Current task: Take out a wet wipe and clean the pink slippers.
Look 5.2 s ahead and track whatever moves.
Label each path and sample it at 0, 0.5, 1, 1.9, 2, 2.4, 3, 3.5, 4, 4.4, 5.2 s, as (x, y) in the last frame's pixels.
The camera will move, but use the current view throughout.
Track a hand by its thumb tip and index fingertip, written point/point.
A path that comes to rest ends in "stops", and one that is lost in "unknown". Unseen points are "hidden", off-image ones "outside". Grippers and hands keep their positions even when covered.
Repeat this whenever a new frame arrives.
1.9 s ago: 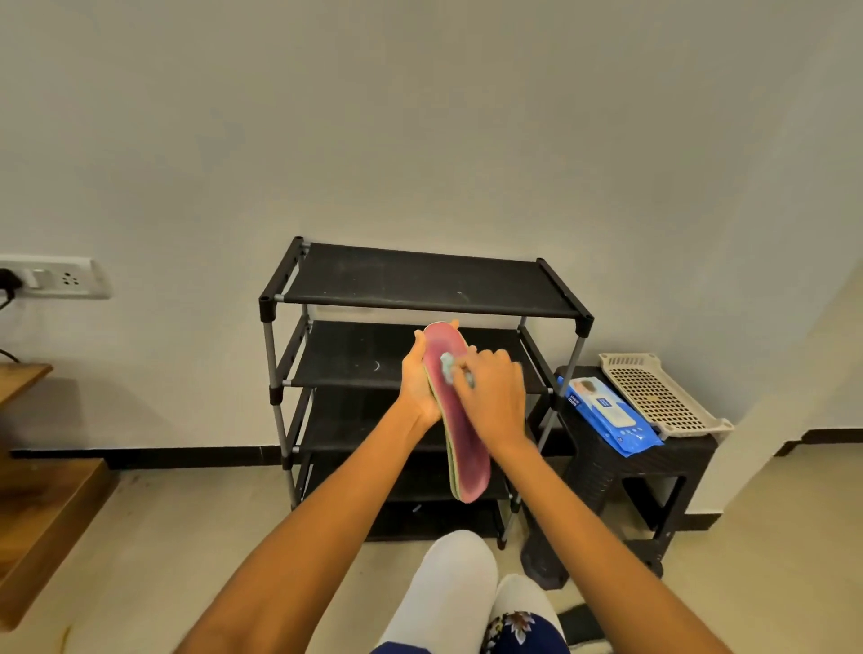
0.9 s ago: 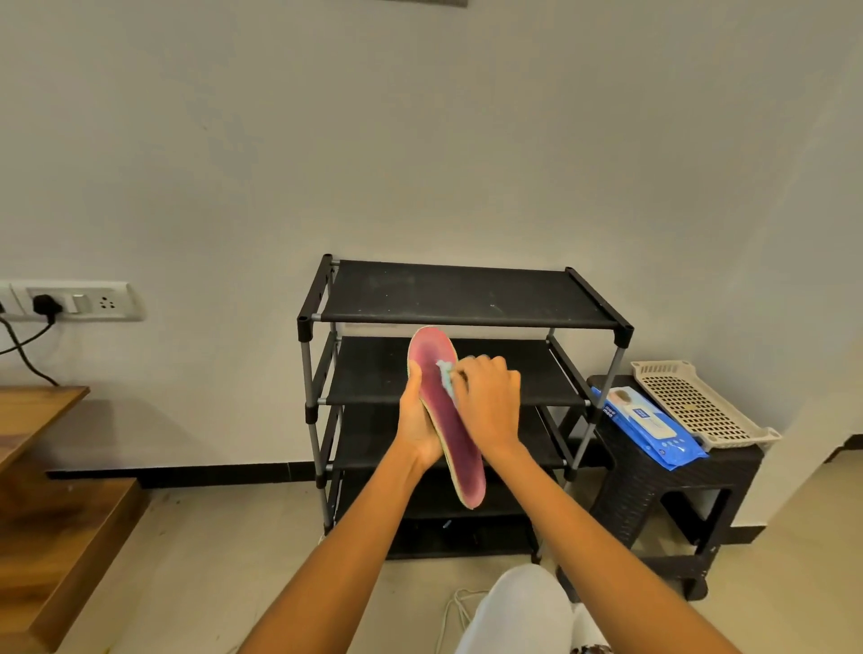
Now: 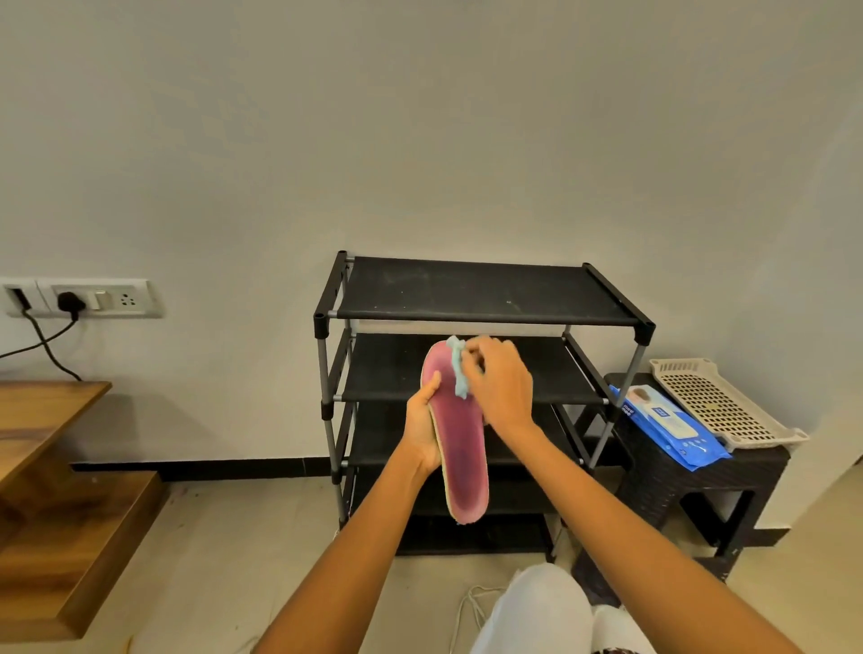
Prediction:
pink insole: (457, 429) (439, 426) (455, 399) (447, 390) (457, 390) (427, 377) (445, 386) (449, 402) (434, 384) (430, 395) (439, 399)
light blue wet wipe: (458, 365) (432, 425) (459, 387) (467, 398) (476, 378) (438, 401) (456, 387) (446, 395) (455, 414) (438, 446) (448, 420)
left hand: (444, 377)/(474, 380) (411, 373)/(457, 375) (444, 379)/(479, 384) (434, 376)/(469, 380) (442, 374)/(473, 373) (420, 376)/(457, 378) (438, 378)/(465, 380) (436, 391)/(465, 393) (429, 375)/(471, 384) (424, 391)/(456, 400) (428, 405)/(458, 404)
right hand: (465, 353)/(465, 357) (439, 417)/(436, 426) (464, 378)/(465, 379) (471, 381)/(469, 386) (478, 365)/(476, 368) (442, 408)/(448, 407) (460, 375)/(459, 370) (451, 381)/(450, 384) (458, 408)/(460, 408) (437, 433)/(436, 438) (450, 413)/(449, 413)

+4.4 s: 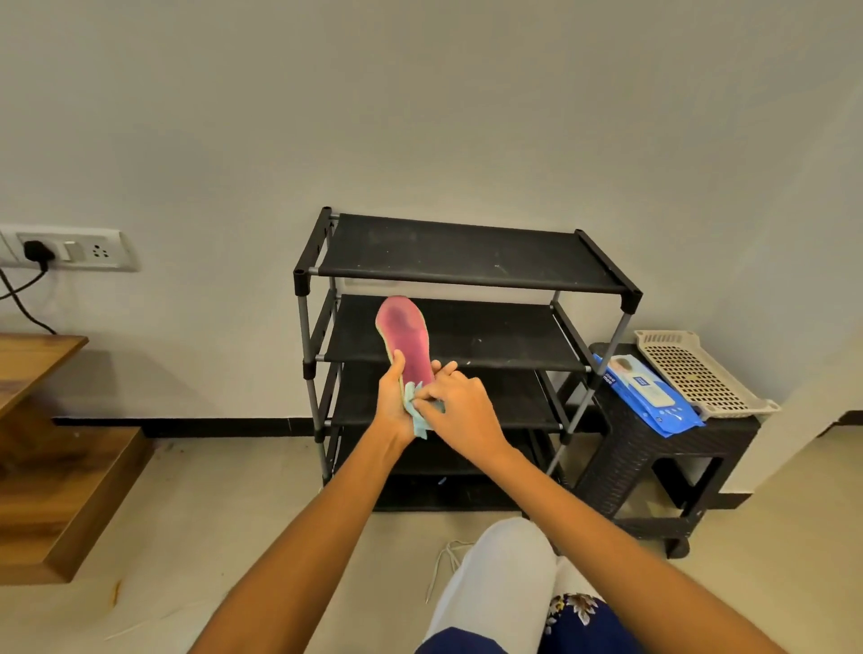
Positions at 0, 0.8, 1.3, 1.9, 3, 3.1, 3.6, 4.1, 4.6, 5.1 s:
pink insole: (411, 357) (420, 361) (419, 355) (425, 354) (448, 354) (452, 352) (462, 353) (460, 355) (451, 354) (447, 343)
light blue wet wipe: (417, 407) (428, 383) (424, 378) (425, 403) (442, 397) (442, 415) (455, 375) (460, 325) (471, 349) (469, 337)
left hand: (405, 353)/(437, 363) (409, 368)/(439, 367) (407, 358)/(438, 360) (412, 351)/(452, 357) (444, 335)/(476, 344) (453, 336)/(470, 345) (443, 335)/(482, 338) (453, 329)/(481, 328) (455, 322)/(468, 337) (448, 341)/(465, 341)
right hand: (416, 394)/(415, 400) (430, 375)/(430, 375) (426, 373)/(423, 377) (427, 394)/(422, 395) (442, 390)/(441, 391) (441, 405)/(441, 409) (456, 369)/(453, 379) (462, 319)/(458, 325) (463, 353)/(467, 342) (468, 349)/(467, 337)

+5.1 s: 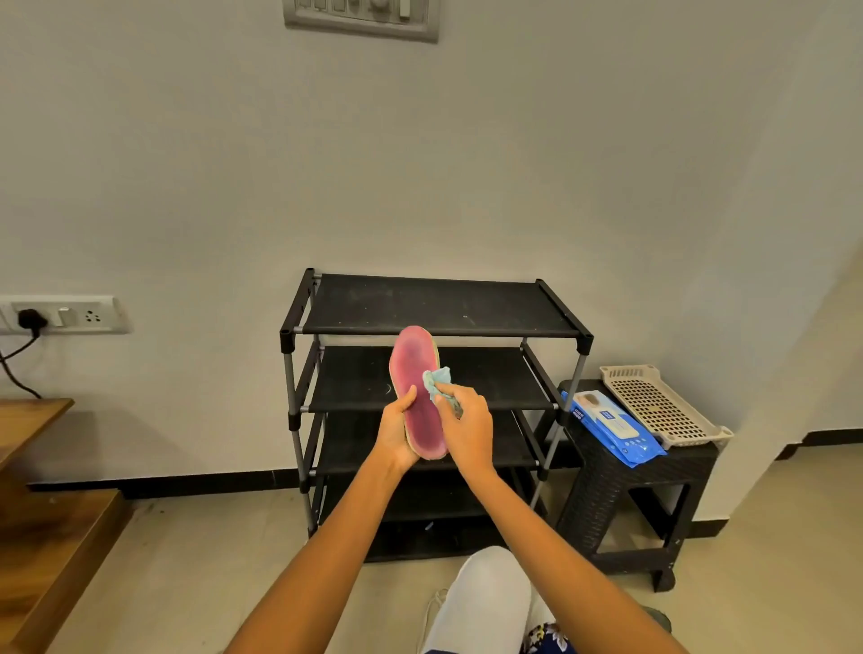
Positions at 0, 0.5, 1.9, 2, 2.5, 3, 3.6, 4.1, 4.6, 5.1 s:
pink insole: (419, 391) (407, 385) (402, 380) (401, 386) (413, 378) (412, 384) (413, 378) (411, 389) (405, 383) (420, 376)
light blue wet wipe: (438, 384) (410, 416) (430, 381) (438, 380) (413, 397) (406, 458) (402, 424) (426, 377) (407, 423) (414, 402)
left hand: (420, 389)/(436, 388) (404, 385)/(430, 394) (401, 385)/(417, 387) (402, 389)/(416, 391) (406, 383)/(427, 383) (408, 383)/(436, 393) (404, 378)/(434, 387) (406, 391)/(431, 387) (405, 382)/(423, 389) (407, 380)/(431, 385)
right hand: (437, 396)/(437, 385) (412, 417)/(412, 409) (449, 367)/(436, 361) (453, 369)/(443, 361) (405, 402)/(403, 389) (415, 452)/(402, 446) (403, 444)/(400, 428) (446, 380)/(431, 365) (420, 414)/(407, 414) (422, 398)/(419, 386)

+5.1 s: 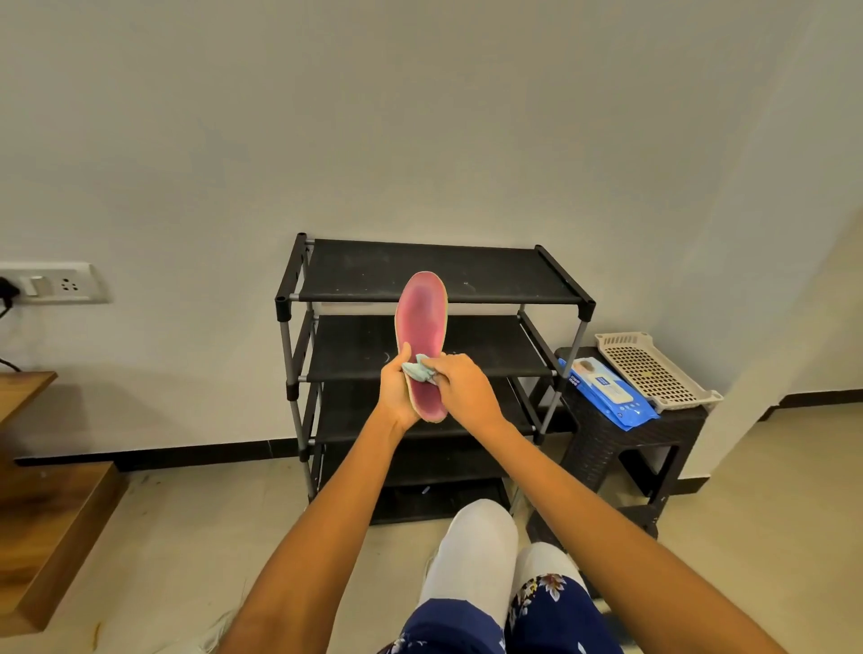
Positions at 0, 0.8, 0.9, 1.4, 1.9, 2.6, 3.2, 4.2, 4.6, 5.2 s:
pink insole: (423, 344) (479, 350) (487, 354) (554, 375) (619, 429) (684, 642) outside outside stops
pink insole: hidden hidden hidden hidden outside outside outside outside (648, 550) (687, 497)
light blue wet wipe: (419, 369) (476, 371) (477, 392) (544, 385) (644, 456) outside outside outside (699, 565) (754, 462)
left hand: (411, 348)/(435, 352) (467, 350)/(499, 362) (475, 353)/(507, 367) (537, 371)/(561, 381) (606, 424)/(618, 437) (663, 622)/(669, 633) (656, 648)/(655, 651) (695, 648)/(683, 645) (665, 555)/(664, 550) (719, 456)/(738, 486)
right hand: (427, 365)/(424, 353) (479, 383)/(477, 366) (482, 400)/(478, 387) (548, 394)/(540, 380) (656, 443)/(643, 444) outside outside outside (719, 552)/(698, 552) (756, 451)/(758, 444)

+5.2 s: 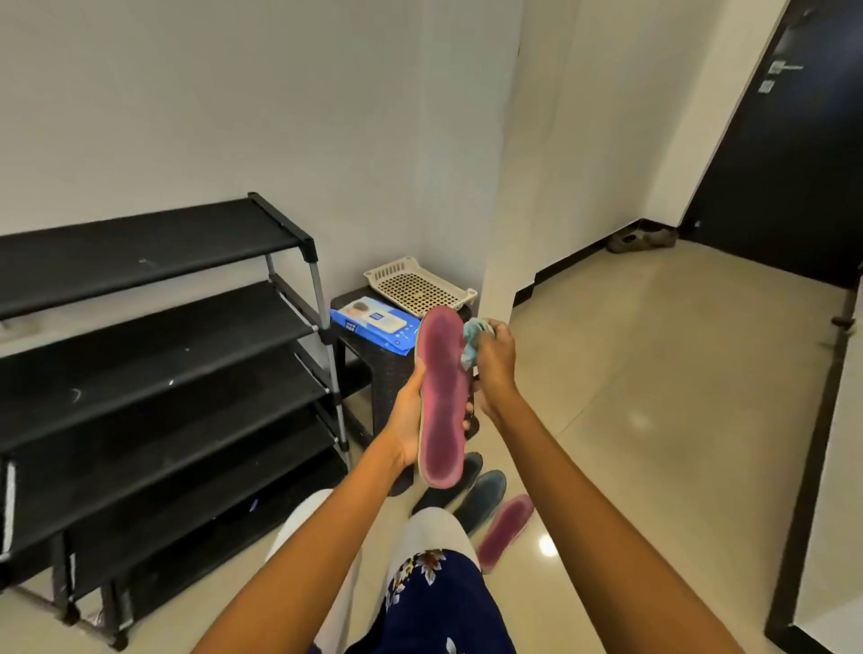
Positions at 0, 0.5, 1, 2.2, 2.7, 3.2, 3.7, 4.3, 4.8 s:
pink insole: (442, 396) (435, 420) (433, 423) (354, 425) (316, 428) (268, 452) (271, 455) (272, 440) (287, 445)
light blue wet wipe: (473, 341) (451, 340) (416, 344) (324, 329) (289, 315) (203, 382) (206, 371) (210, 357) (234, 363)
left hand: (438, 350)/(466, 369) (420, 328)/(445, 336) (407, 331)/(433, 330) (307, 331)/(348, 331) (257, 344)/(309, 342) (197, 374)/(251, 366) (195, 375)/(245, 367) (183, 370)/(238, 357) (204, 377)/(258, 365)
right hand: (472, 331)/(471, 324) (447, 335)/(448, 329) (416, 347)/(414, 340) (329, 333)/(331, 323) (293, 315)/(295, 305) (206, 414)/(201, 383) (215, 396)/(200, 377) (219, 357)/(228, 356) (240, 367)/(243, 369)

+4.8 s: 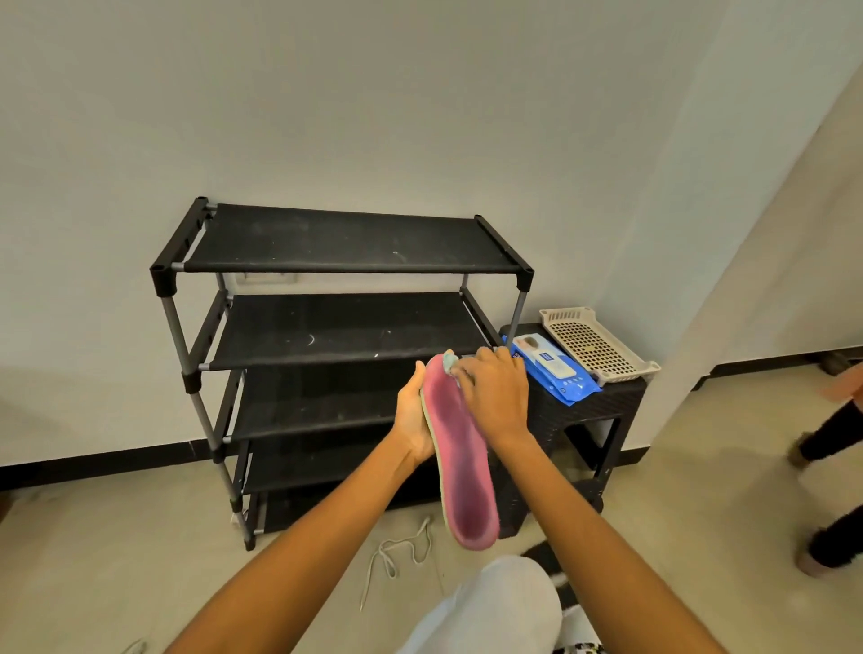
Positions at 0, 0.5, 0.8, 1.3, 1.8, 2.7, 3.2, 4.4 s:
pink insole: (460, 450) (450, 452) (439, 452) (455, 460) (451, 449) (395, 445) (403, 394) (357, 354)
light blue wet wipe: (452, 363) (432, 367) (421, 415) (440, 404) (440, 418) (404, 400) (413, 353) (346, 343)
left hand: (424, 365)/(470, 372) (430, 362)/(464, 367) (411, 365)/(452, 366) (430, 368)/(478, 378) (417, 364)/(454, 362) (368, 359)/(403, 355) (379, 323)/(410, 321) (327, 295)/(379, 306)
right hand: (457, 368)/(456, 371) (441, 378)/(434, 369) (442, 446)/(430, 422) (456, 428)/(447, 407) (458, 426)/(447, 417) (405, 414)/(396, 422) (417, 362)/(410, 353) (362, 360)/(353, 357)

